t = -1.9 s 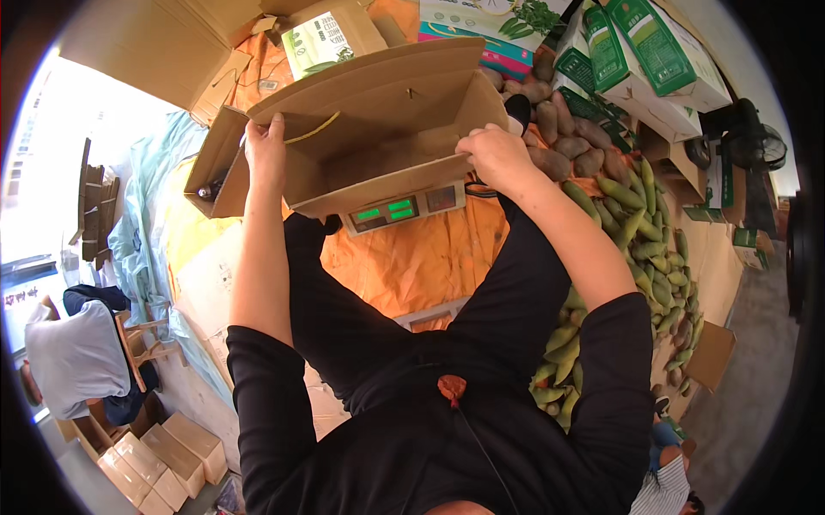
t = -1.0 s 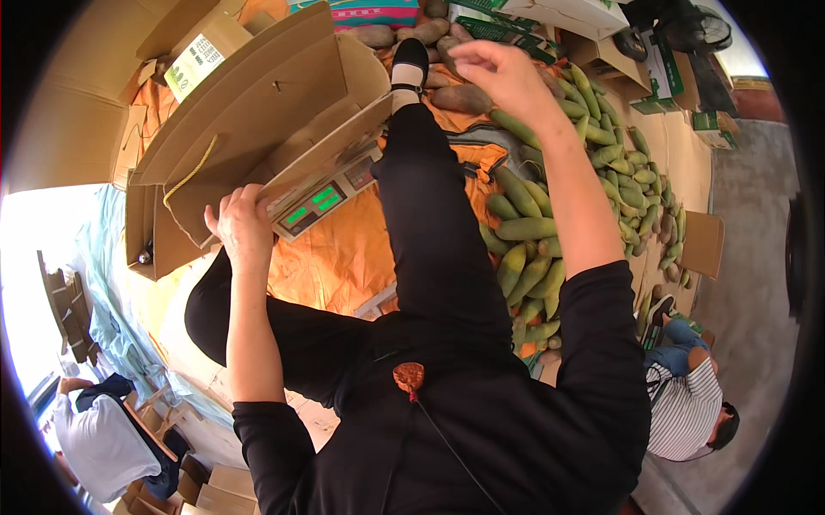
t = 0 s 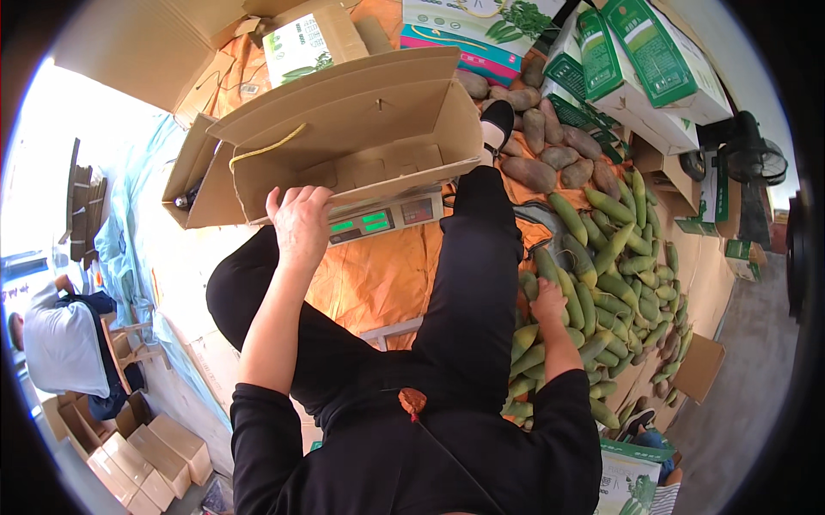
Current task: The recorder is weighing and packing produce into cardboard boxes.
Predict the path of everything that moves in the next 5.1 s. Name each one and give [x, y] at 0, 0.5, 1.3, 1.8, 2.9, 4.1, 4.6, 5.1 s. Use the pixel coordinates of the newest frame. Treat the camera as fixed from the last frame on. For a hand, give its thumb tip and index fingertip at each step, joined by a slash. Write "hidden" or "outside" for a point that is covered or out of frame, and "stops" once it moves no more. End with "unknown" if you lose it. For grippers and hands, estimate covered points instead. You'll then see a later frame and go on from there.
open cardboard box with yellow cord handle: [348, 142] [352, 141] [360, 138] [359, 133] [357, 141] [348, 132] [363, 135] [363, 136]
thick green radish: [552, 313] [543, 151] hidden hidden hidden hidden hidden hidden
long green radish: hidden hidden hidden hidden [577, 307] [405, 150] stops
right hand: [533, 300]/[540, 287] [558, 167]/[587, 112] [311, 174]/[315, 143] [538, 190]/[542, 173] [587, 305]/[598, 291] [458, 128]/[460, 110] [534, 282]/[535, 280] [516, 343]/[528, 345]

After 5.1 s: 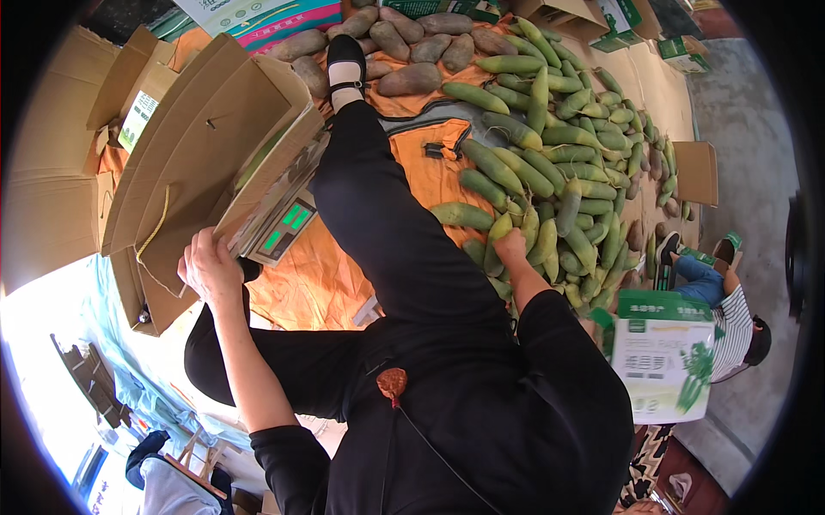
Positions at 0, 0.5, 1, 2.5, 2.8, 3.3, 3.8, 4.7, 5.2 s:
open cardboard box with yellow cord handle: [217, 165] [213, 167] [212, 162] [218, 158] [215, 160] [213, 158] [208, 166] [200, 176] [207, 181]
green radish with yellowish tip: [498, 239] [496, 227] [462, 161] [262, 163] stops
pale green radish with long root: [462, 216] [462, 216] [462, 216] [462, 216] [450, 214] [477, 219] [474, 181] [251, 117] [227, 191]
left hand: [218, 240]/[214, 231] [220, 245]/[213, 233] [227, 238]/[224, 232] [223, 237]/[218, 228] [222, 241]/[217, 231] [228, 241]/[223, 234] [230, 239]/[226, 232] [238, 242]/[233, 229] [235, 244]/[231, 236]
right hand: [497, 240]/[511, 235] [481, 231]/[512, 230] [459, 176]/[476, 147] [460, 154]/[460, 146] [462, 209]/[459, 202] [440, 223]/[431, 212] [474, 203]/[469, 189] [252, 116]/[237, 81] [229, 150]/[221, 129]

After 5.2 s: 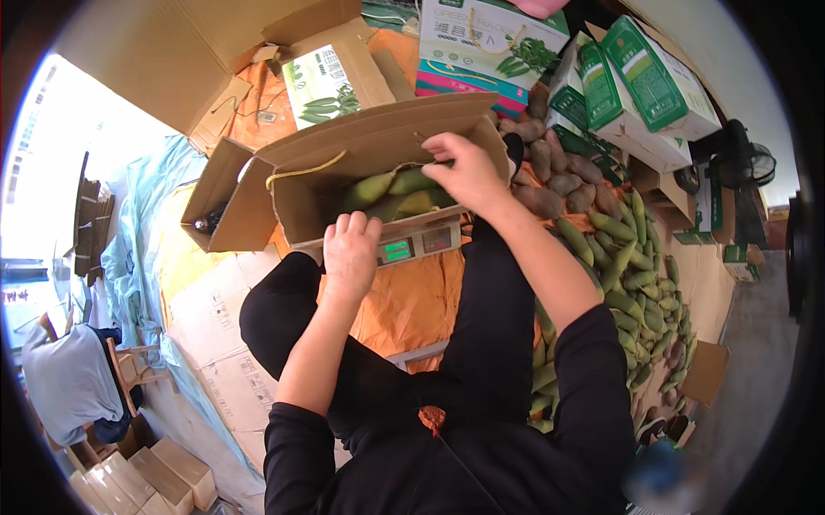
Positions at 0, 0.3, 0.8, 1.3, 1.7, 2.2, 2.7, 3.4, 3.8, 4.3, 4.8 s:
open cardboard box with yellow cord handle: [384, 174] [389, 165] [399, 169] [399, 168] [396, 162] [385, 164] [388, 169] [385, 171] [398, 170] [408, 167] [403, 164]
plump green radish: [570, 380] [570, 380] [570, 380] [562, 381] [558, 382] [581, 371] [603, 211] [372, 197] stops
left hand: [370, 239]/[372, 231] [360, 228]/[366, 221] [359, 226]/[365, 211] [359, 225]/[363, 211] [360, 227]/[365, 216] [352, 241]/[358, 223] [361, 255]/[359, 232] [366, 241]/[361, 230] [356, 228]/[352, 220] [352, 216]/[350, 209] [350, 225]/[349, 216]
right hand: [427, 169]/[429, 148] [534, 208]/[533, 197] [500, 326]/[502, 321] [573, 362]/[582, 354] [561, 375]/[576, 369] [590, 369]/[605, 364] [629, 237]/[650, 219] [415, 165]/[432, 145] [555, 238]/[553, 234] [535, 342]/[538, 344] [541, 352]/[554, 361]

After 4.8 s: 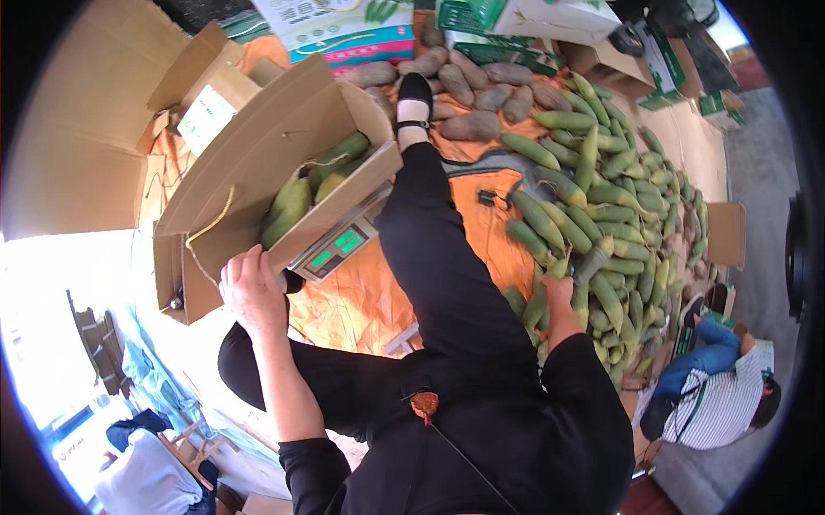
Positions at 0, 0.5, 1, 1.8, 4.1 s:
open cardboard box with yellow cord handle: [284, 174] [273, 177] [267, 187] [289, 173] [266, 186]
tapered green radish: [547, 286] [536, 196] [308, 107] [332, 186] [332, 186]
left hand: [263, 256]/[259, 249] [270, 255]/[263, 247] [283, 254]/[276, 245] stops
right hand: [542, 277]/[560, 280] [529, 208]/[545, 185] [317, 153]/[313, 85] [473, 230]/[476, 224] [391, 84]/[421, 56]

